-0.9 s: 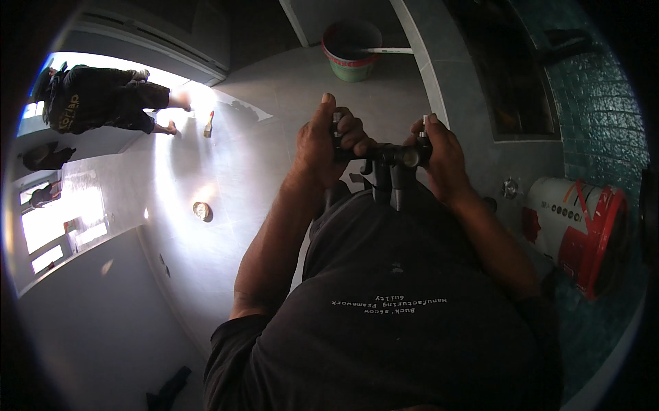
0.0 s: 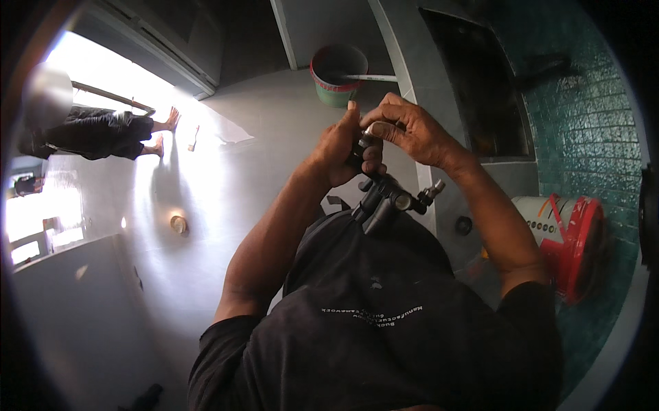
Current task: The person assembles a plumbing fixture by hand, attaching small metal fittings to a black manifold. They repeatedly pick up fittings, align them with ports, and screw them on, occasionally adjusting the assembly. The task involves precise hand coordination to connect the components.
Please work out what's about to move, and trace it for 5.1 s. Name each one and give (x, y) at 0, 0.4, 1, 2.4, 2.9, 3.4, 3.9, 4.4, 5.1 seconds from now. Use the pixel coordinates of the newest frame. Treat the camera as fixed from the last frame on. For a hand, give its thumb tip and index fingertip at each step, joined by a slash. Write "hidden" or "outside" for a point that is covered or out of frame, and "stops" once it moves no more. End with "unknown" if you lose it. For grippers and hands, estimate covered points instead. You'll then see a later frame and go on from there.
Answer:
black mixer faucet manifold: (387, 192) (393, 196) (394, 203) (400, 186) (422, 195) (429, 201) (408, 186) (409, 194) (413, 189)
black round flange cover: (463, 225) (463, 225) (463, 225) (463, 225) (463, 225) (463, 225) (463, 225) (456, 231) (479, 208)
left hand: (351, 103)/(377, 132) (367, 131)/(385, 146) (388, 157)/(384, 161) (380, 158)/(380, 161) (412, 163)/(408, 170) (427, 180)/(429, 180) (395, 162)/(404, 164) (411, 172)/(415, 178) (420, 170)/(417, 180)
right hand: (370, 131)/(366, 122) (383, 129)/(392, 136) (387, 134)/(397, 148) (449, 172)/(438, 166) (454, 197)/(447, 187) (453, 201)/(441, 195) (442, 215)/(430, 216) (451, 235)/(476, 226) (481, 209)/(496, 205)

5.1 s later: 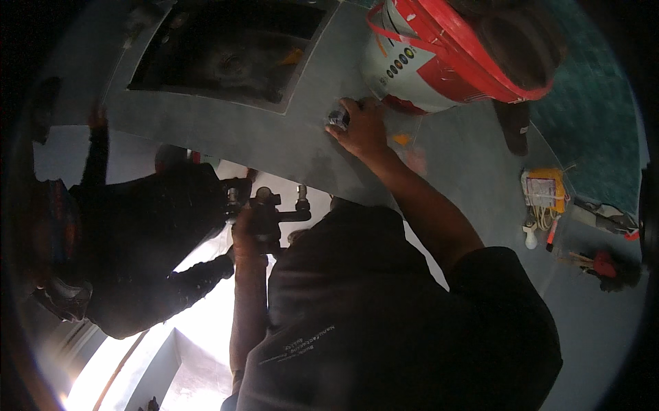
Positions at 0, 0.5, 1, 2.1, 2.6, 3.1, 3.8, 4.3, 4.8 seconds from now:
black mixer faucet manifold: (266, 214) (271, 217) (273, 214) (283, 229) (283, 285) (303, 338) (193, 309) (139, 271) (113, 246)
black round flange cover: (343, 120) (342, 140) (284, 180) (273, 209) (267, 271) (285, 340) (176, 308) hidden hidden
shiny round flange cover: (337, 119) (339, 140) (285, 172) hidden hidden hidden hidden hidden hidden
left hand: (248, 203)/(263, 200) (255, 204)/(263, 203) (256, 207)/(269, 185) (266, 228)/(276, 213) (270, 286)/(274, 275) (295, 345)/(294, 337) (185, 314)/(187, 305) (139, 271)/(142, 263) (101, 242)/(104, 236)
right hand: (342, 122)/(347, 101) (348, 141)/(340, 122) (289, 183)/(272, 171) (297, 179)/(293, 178) (331, 232)/(326, 231) (278, 240)/(276, 238) (180, 260)/(186, 259) (118, 265)/(130, 268) (110, 237)/(110, 236)

